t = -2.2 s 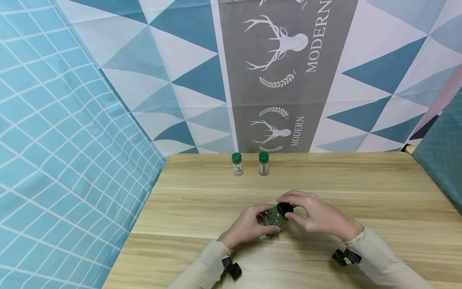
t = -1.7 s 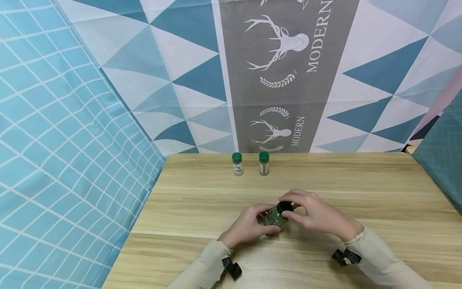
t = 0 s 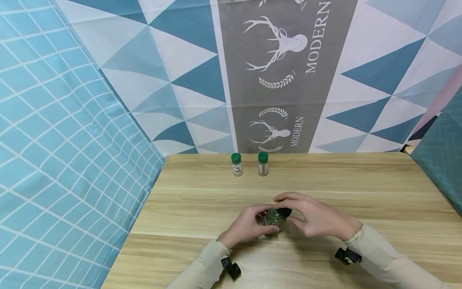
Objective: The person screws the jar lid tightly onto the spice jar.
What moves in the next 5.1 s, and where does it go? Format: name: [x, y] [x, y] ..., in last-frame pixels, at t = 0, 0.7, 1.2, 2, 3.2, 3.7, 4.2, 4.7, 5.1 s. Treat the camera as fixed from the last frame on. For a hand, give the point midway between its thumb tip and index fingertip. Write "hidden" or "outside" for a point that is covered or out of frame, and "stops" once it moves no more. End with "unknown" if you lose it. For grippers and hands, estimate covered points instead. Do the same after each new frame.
right hand: [279, 215] [276, 211] [275, 210] [276, 201] [279, 212] [277, 212] [275, 210] [274, 208] [277, 201]

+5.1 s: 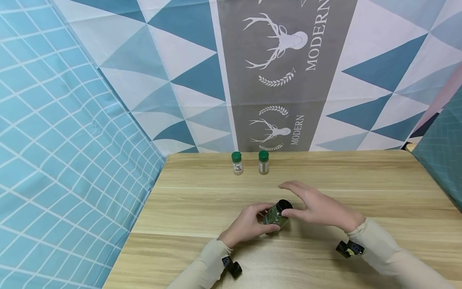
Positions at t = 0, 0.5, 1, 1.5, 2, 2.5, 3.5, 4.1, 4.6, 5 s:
right hand: [277, 200] [274, 205] [277, 214] [278, 213] [275, 212] [274, 208] [276, 193] [276, 209] stops

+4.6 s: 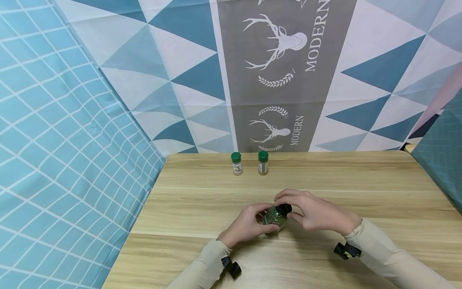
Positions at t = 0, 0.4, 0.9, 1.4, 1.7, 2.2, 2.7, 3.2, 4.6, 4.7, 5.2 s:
glass jar of green herbs: [275, 218] [275, 218] [275, 217] [275, 217] [275, 217] [275, 217] [275, 217] [275, 218] [273, 212] [274, 211] [278, 207]
black jar lid: [284, 210] [284, 209] [284, 207] [284, 207] [284, 207] [284, 207] [284, 210] [285, 209] [275, 203] [275, 201] [280, 194]
left hand: [277, 219] [276, 220] [277, 220] [276, 220] [276, 220] [276, 219] [276, 219] [277, 218] [274, 214] [274, 212] [271, 204]
right hand: [279, 211] [277, 211] [276, 211] [275, 201] [277, 193] [272, 207] [276, 215] [278, 211] [272, 208] [273, 206] [279, 199]

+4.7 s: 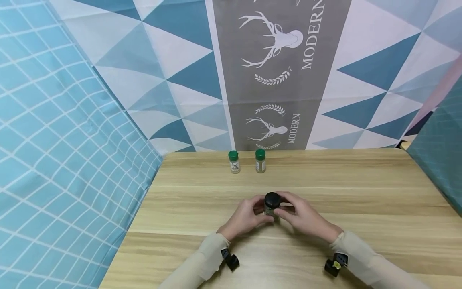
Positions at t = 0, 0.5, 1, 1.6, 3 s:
glass jar of green herbs: [271, 210] [275, 205] [277, 198] [280, 187] [282, 173]
black jar lid: [272, 199] [277, 193] [278, 186] [282, 176] [284, 161]
left hand: [271, 210] [268, 202] [269, 196] [272, 185] [274, 172]
right hand: [269, 205] [275, 197] [278, 191] [282, 181] [284, 166]

